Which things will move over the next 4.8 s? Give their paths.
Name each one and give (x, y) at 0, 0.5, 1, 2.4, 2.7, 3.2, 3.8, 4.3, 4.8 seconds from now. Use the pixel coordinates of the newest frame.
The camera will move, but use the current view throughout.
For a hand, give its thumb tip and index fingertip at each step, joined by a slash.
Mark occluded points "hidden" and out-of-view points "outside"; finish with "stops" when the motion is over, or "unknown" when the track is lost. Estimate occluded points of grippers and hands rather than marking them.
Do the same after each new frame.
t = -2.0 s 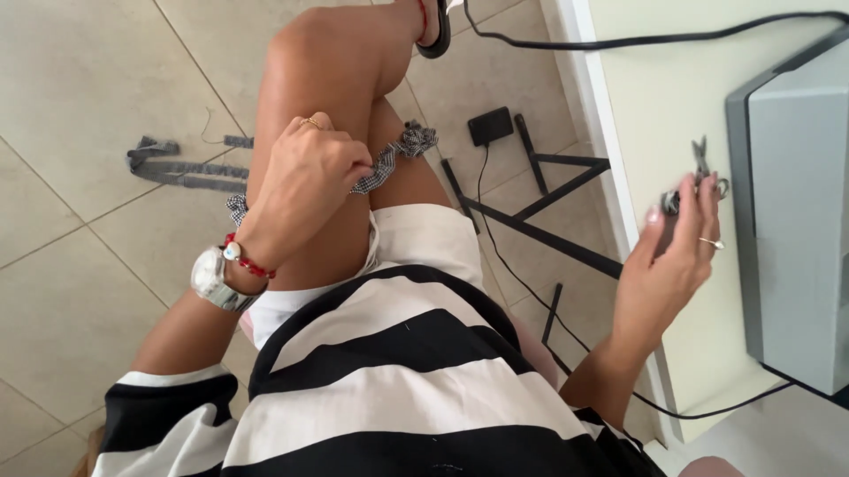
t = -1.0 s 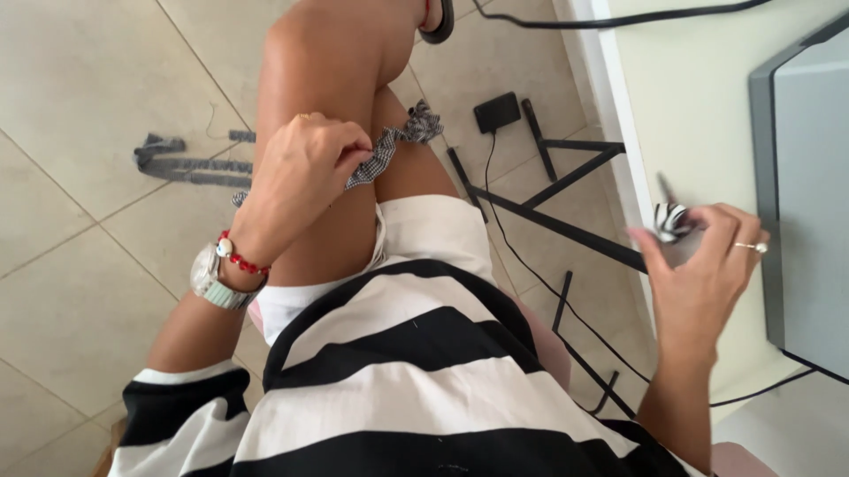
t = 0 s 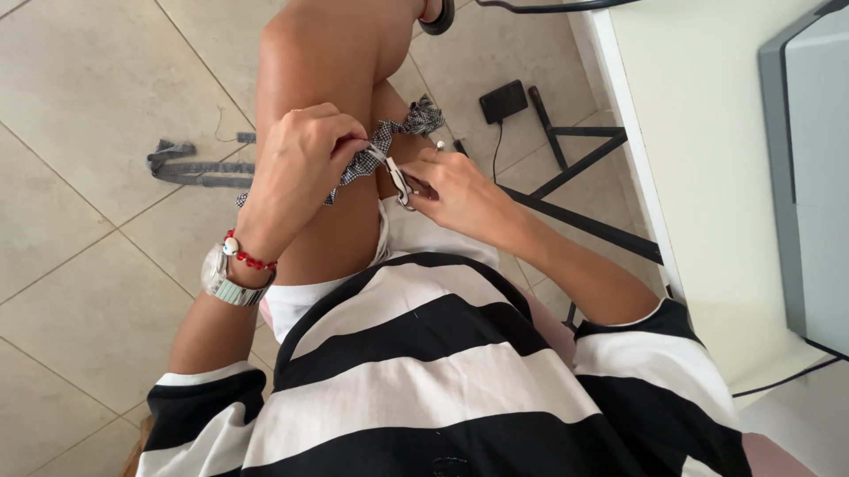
small metal scissors: (398, 178) (394, 172) (398, 174) (379, 184) (388, 185) (374, 203) (375, 187) (363, 188) (296, 204)
ruffled black-and-white gingham fabric strip: (362, 162) (360, 162) (358, 170) (339, 179) (339, 179) (343, 180) (335, 188) (319, 203) (263, 202)
left hand: (360, 141)/(360, 141) (360, 143)/(361, 144) (360, 138)/(360, 138) (351, 129)/(352, 135) (307, 169)/(295, 170) (321, 191)/(318, 190) (201, 180)/(209, 174) (278, 216)/(263, 205) (249, 193)/(234, 187)
right hand: (407, 193)/(398, 174) (411, 188)/(409, 186) (417, 190)/(418, 187) (403, 193)/(391, 195) (411, 200)/(397, 192) (398, 217)/(384, 208) (409, 198)/(382, 192) (390, 203)/(366, 186) (326, 217)/(321, 201)

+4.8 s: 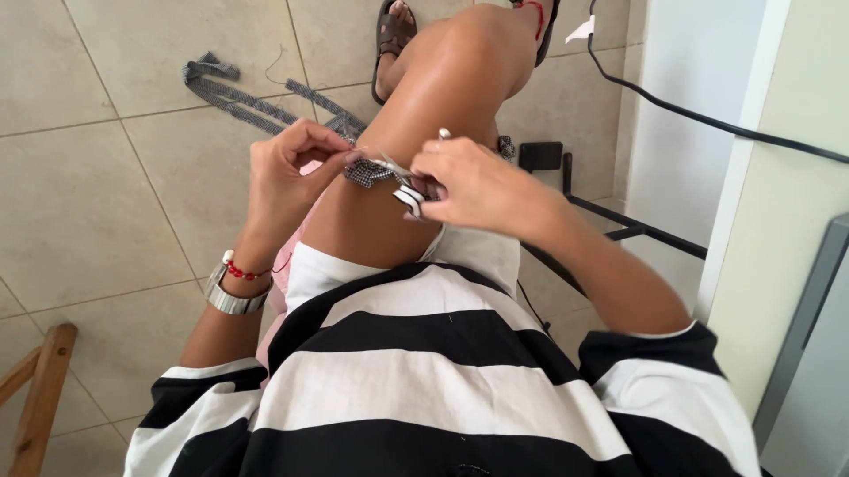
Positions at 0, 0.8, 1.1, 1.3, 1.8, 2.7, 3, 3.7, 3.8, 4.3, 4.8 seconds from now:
small metal scissors: (405, 186) (394, 165) (462, 234) (574, 202) (628, 182) (779, 267) stops
ruffled black-and-white gingham fabric strip: (378, 172) (406, 188) (318, 302) (318, 302) (318, 302) (376, 191) (388, 236) (417, 173) (420, 180) (441, 188) (424, 191)
left hand: (357, 157)/(346, 145) (338, 128)/(329, 119) (434, 121)/(437, 122) (494, 65)/(496, 74) (336, 32)/(342, 49) (316, 159)/(322, 180) (296, 201)/(274, 243) (255, 142)/(262, 149) (293, 125)/(297, 116) (420, 189)/(415, 169) (340, 191)/(338, 172)
right hand: (420, 207)/(421, 191) (420, 166)/(433, 166) (487, 251)/(457, 199) (580, 232)/(605, 197) (648, 207)/(639, 193) (381, 165)/(369, 149) (402, 226)/(400, 221) (458, 169)/(455, 164) (458, 168)/(452, 163) (448, 172)/(444, 170) (449, 179)/(451, 183)

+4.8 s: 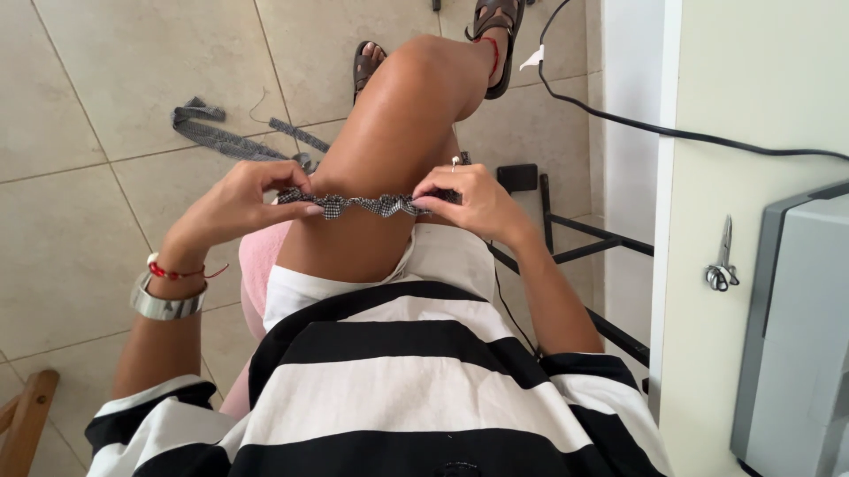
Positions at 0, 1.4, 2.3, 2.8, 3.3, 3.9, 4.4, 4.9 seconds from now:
ruffled black-and-white gingham fabric strip: (385, 205) (400, 196) (411, 202) (418, 215) (439, 212) (471, 231) (482, 204) (471, 221)
left hand: (316, 215)/(314, 198) (375, 205)/(374, 187) (368, 185)/(381, 168) (387, 220)/(389, 216) (418, 220)/(424, 216) (463, 236)/(443, 250) (441, 214)/(455, 212) (444, 227)/(451, 214)
right hand: (416, 198)/(418, 202) (415, 194)/(420, 194) (426, 204)/(436, 204) (430, 224)/(426, 210) (440, 200)/(445, 217) (466, 240)/(468, 250) (461, 220)/(444, 215) (467, 218)/(459, 217)

